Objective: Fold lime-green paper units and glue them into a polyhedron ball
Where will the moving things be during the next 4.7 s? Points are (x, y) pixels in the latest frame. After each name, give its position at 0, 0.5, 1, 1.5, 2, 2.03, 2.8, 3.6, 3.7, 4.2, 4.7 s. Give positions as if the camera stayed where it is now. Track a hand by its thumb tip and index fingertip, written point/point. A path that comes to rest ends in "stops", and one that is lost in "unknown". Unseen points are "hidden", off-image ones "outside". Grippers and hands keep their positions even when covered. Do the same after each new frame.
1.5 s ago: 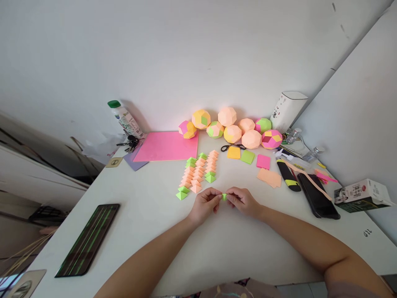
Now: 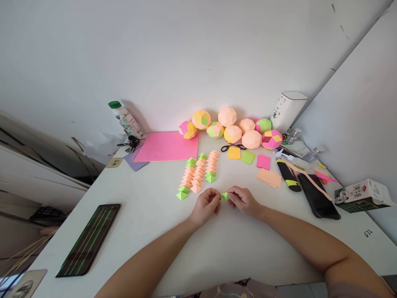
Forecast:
lime-green folded paper unit: (225, 196) (224, 196) (224, 197) (224, 197) (225, 197) (225, 197) (226, 197) (224, 191) (223, 193) (214, 187) (212, 183)
left hand: (220, 194)/(219, 198) (220, 195)/(221, 197) (222, 195)/(219, 198) (220, 197)/(219, 198) (220, 197)/(219, 196) (221, 197)/(219, 197) (221, 195)/(220, 199) (228, 210)/(213, 216) (231, 219)/(216, 222) (232, 223)/(222, 228) (243, 259)/(246, 234)
right hand: (229, 194)/(229, 199) (229, 194)/(228, 198) (228, 194)/(228, 199) (229, 194)/(229, 199) (229, 194)/(229, 199) (228, 194)/(229, 199) (230, 194)/(229, 199) (229, 191)/(226, 194) (227, 192)/(225, 195) (218, 185)/(219, 188) (217, 181)/(216, 180)

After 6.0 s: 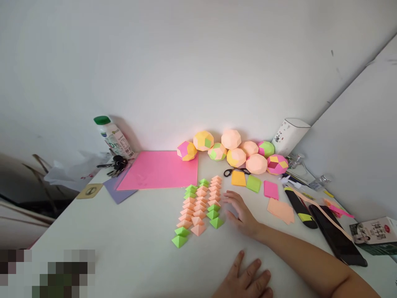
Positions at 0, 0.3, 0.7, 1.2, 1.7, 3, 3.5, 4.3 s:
right hand: (227, 211)/(221, 203) (221, 201)/(219, 190) (220, 200)/(218, 194) (219, 201)/(219, 183) (212, 246)/(203, 223) (210, 231)/(205, 205) (215, 214)/(217, 189) (214, 250)/(201, 228)

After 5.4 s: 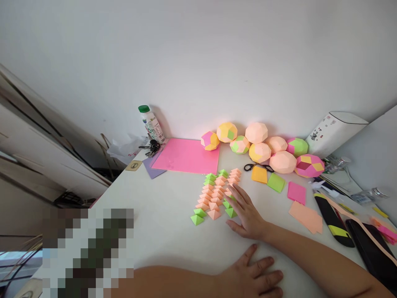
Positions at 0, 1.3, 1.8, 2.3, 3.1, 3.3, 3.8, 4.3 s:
small glue bottle with yellow label: (325, 188) (325, 188) (325, 188) (325, 188) (325, 188) (361, 194) (358, 207) (334, 194)
long peach paper strip: (360, 221) (360, 221) (360, 221) (360, 221) (360, 221) (360, 221) (365, 227) (316, 186)
left hand: outside/(278, 293) outside outside unknown
right hand: (228, 220)/(224, 196) (241, 228)/(240, 196) unknown

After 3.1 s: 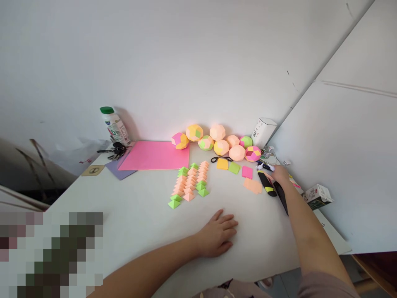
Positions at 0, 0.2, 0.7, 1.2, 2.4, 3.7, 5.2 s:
small glue bottle with yellow label: (267, 166) (280, 166) (279, 173) (264, 166) (226, 173) (225, 182) (224, 181)
long peach paper strip: (282, 185) (282, 185) (283, 185) (256, 164) (232, 198) (227, 200) (227, 200)
left hand: (231, 246)/(237, 238) (231, 247)/(238, 238) (231, 245)/(237, 237) (231, 245)/(237, 238) (231, 222)/(227, 199) (229, 224)/(225, 200) (224, 223)/(225, 202)
right hand: (272, 172)/(272, 169) (278, 171)/(277, 167) (275, 181)/(276, 177) (261, 173)/(261, 171) (225, 181)/(222, 167) (222, 179)/(224, 182) (222, 176)/(224, 183)

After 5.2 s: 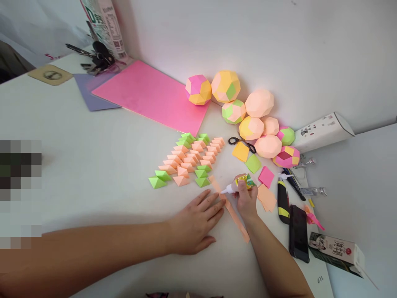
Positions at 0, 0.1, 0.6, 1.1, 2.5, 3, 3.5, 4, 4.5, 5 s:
small glue bottle with yellow label: (239, 185) (239, 185) (239, 183) (242, 192) (237, 190) (236, 185) (247, 179) (237, 188) (237, 190) (235, 191)
long peach paper strip: (230, 208) (229, 208) (230, 208) (230, 208) (230, 208) (230, 209) (229, 212) (218, 224) stops
left hand: (215, 241)/(227, 211) (215, 246)/(227, 214) (215, 248)/(227, 217) (215, 248)/(227, 217) (215, 247)/(227, 217) (215, 248)/(227, 218) (215, 244)/(226, 220) (217, 202)/(217, 206) (214, 200)/(211, 204) (211, 195)/(208, 200)
right hand: (240, 178)/(237, 186) (240, 178)/(236, 187) (239, 178)/(235, 186) (236, 190)/(238, 187) (226, 193)/(227, 187) (230, 186)/(228, 183) (251, 176)/(244, 172) (241, 190)/(235, 180) (237, 195)/(235, 185) (234, 200)/(234, 185)

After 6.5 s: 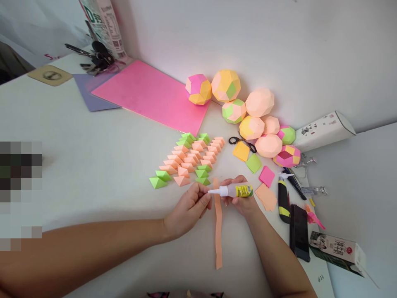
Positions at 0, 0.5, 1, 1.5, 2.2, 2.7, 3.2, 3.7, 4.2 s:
left hand: (211, 193)/(208, 198) (211, 194)/(208, 199) (211, 196)/(207, 199) (208, 195)/(205, 198) (212, 194)/(208, 199) (213, 197)/(206, 202) (215, 200)/(210, 203) (217, 201)/(212, 204) (217, 206)/(214, 211)
right hand: (233, 200)/(235, 183) (234, 200)/(235, 184) (234, 203)/(234, 185) (232, 205)/(234, 187) (236, 197)/(234, 183) (239, 193)/(232, 183) (245, 184)/(236, 183) (239, 190)/(234, 185) (240, 195)/(232, 185)

